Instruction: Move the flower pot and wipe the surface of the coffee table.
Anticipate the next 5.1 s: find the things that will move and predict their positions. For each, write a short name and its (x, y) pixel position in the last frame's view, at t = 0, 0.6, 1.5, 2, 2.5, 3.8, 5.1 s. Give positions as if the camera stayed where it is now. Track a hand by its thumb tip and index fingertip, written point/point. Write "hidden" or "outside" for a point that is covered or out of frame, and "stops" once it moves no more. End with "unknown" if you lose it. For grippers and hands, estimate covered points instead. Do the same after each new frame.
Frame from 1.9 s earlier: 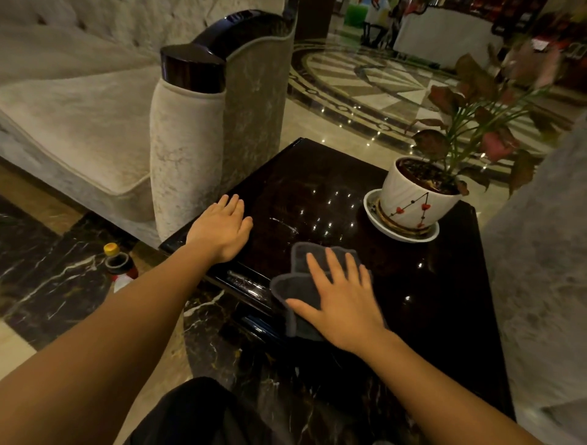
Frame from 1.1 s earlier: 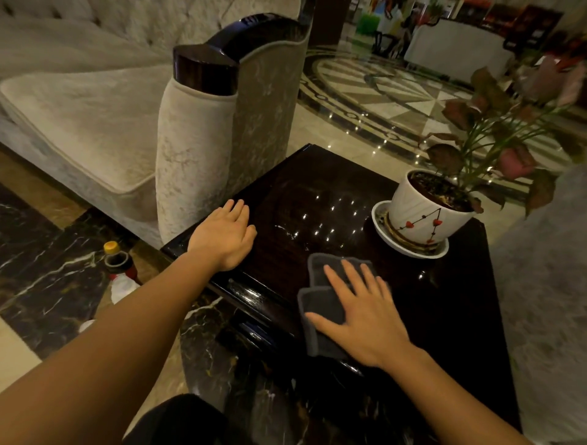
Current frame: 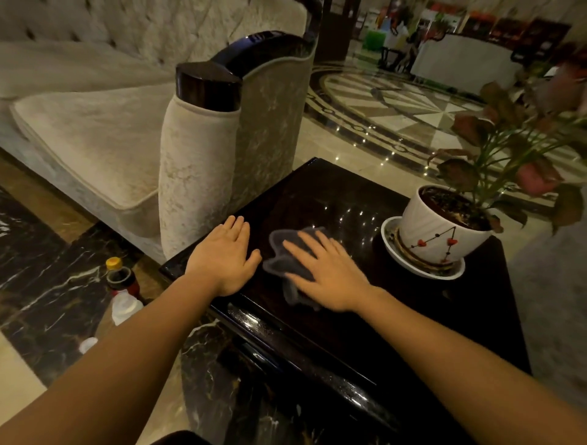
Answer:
dark gray cleaning cloth: (303, 265) (314, 267) (348, 188) (328, 177) (336, 188) (279, 311) (300, 275)
left hand: (260, 248)/(247, 218) (263, 250)/(259, 221) (302, 235)/(280, 206) (302, 234)/(281, 204) (304, 234)/(281, 205) (273, 249)/(254, 235) (286, 307)/(266, 283)
right hand: (287, 273)/(287, 240) (304, 273)/(297, 243) (328, 182)/(350, 179) (312, 172)/(328, 169) (315, 178)/(341, 176) (255, 318)/(259, 274) (283, 276)/(282, 248)

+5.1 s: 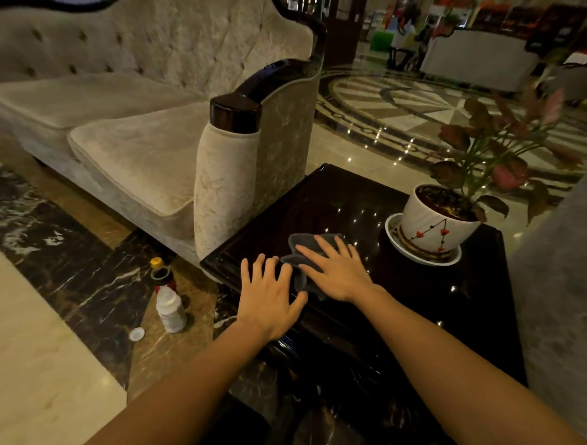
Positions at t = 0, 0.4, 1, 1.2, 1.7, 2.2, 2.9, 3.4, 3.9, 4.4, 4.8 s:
dark gray cleaning cloth: (315, 264) (332, 257) (304, 241) (318, 241) (356, 264) (467, 349) (447, 305) (460, 313) (434, 323) (460, 291) (451, 267)
left hand: (304, 289)/(287, 271) (345, 329)/(334, 301) (344, 328)/(334, 303) (345, 329)/(335, 302) (344, 329)/(335, 302) (337, 276)/(318, 249) (338, 276)/(318, 248) (336, 276)/(318, 249) (337, 276)/(317, 250) (384, 284)/(366, 260) (399, 274)/(373, 247)
right hand: (301, 265)/(299, 243) (313, 260)/(314, 240) (298, 250)/(289, 224) (299, 246)/(306, 223) (336, 267)/(346, 245) (441, 343)/(457, 315) (418, 295)/(440, 284) (437, 302)/(453, 289) (420, 324)/(420, 294) (435, 278)/(455, 267) (427, 256)/(438, 241)

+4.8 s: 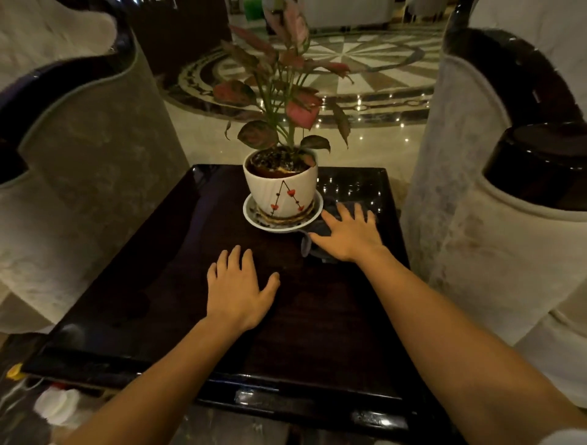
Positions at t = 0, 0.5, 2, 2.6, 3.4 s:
dark gray cleaning cloth: (338, 231) (345, 210) hidden hidden (343, 356)
right hand: (307, 232)/(320, 207) (320, 212)/(332, 196) unknown

